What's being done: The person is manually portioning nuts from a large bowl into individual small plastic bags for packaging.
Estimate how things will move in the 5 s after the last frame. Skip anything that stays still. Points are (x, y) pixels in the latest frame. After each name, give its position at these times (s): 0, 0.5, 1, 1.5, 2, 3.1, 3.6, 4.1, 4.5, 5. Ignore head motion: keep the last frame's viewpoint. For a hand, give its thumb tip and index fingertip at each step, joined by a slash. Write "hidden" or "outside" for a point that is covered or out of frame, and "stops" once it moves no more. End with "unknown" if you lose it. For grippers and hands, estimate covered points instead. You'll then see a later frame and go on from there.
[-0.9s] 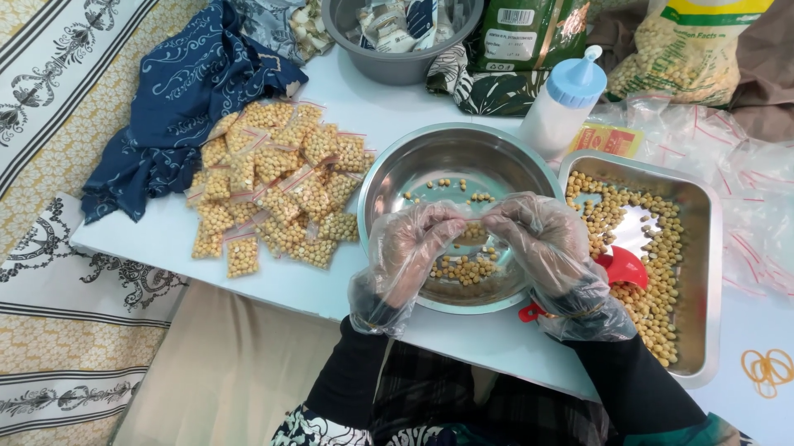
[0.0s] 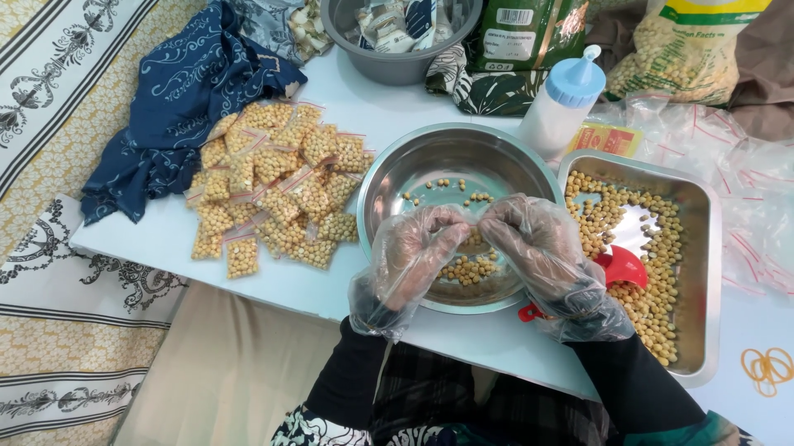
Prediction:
small clear zip bag of nuts: (473, 238) (470, 246) (470, 246) (471, 247) (481, 231) (473, 230) (475, 241) (473, 239) (478, 241) (478, 215)
left hand: (465, 229)/(467, 231) (464, 233)/(464, 239) (462, 227)/(457, 233) (473, 229)/(462, 234) (486, 256)/(476, 249) (487, 247)/(479, 226) (472, 227)/(469, 220) (462, 222)/(462, 223) (467, 227)/(468, 229) (481, 238)/(468, 235)
right hand: (482, 221)/(477, 226) (477, 229)/(472, 231) (479, 226)/(481, 226) (484, 220)/(480, 228) (495, 207)/(488, 217) (485, 222)/(482, 214) (484, 220)/(478, 219) (491, 218)/(483, 219) (499, 220)/(480, 219) (473, 225)/(467, 211)

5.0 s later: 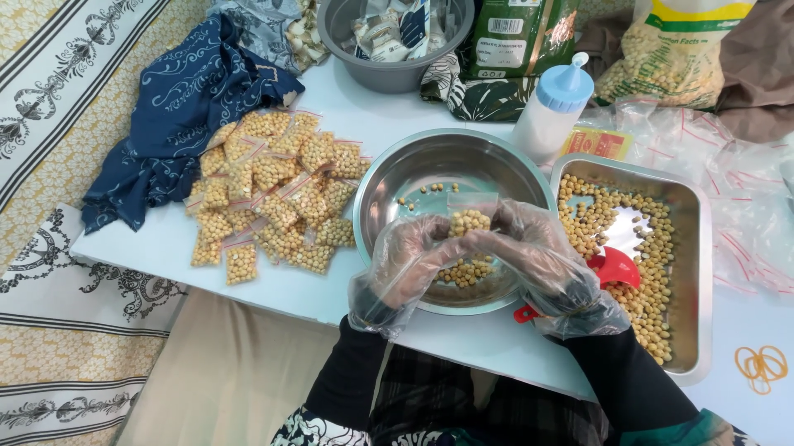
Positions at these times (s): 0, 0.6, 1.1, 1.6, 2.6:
small clear zip bag of nuts: (470, 219) (485, 209) (462, 214) (476, 205) (468, 214)
left hand: (474, 242)/(461, 239) (483, 244)/(468, 223) (466, 224)/(459, 232) (482, 232)/(475, 237) (454, 238)/(456, 239)
right hand: (465, 229)/(460, 215) (468, 227)/(480, 214) (482, 224)/(476, 204) (482, 220)/(480, 214) (479, 227)/(470, 224)

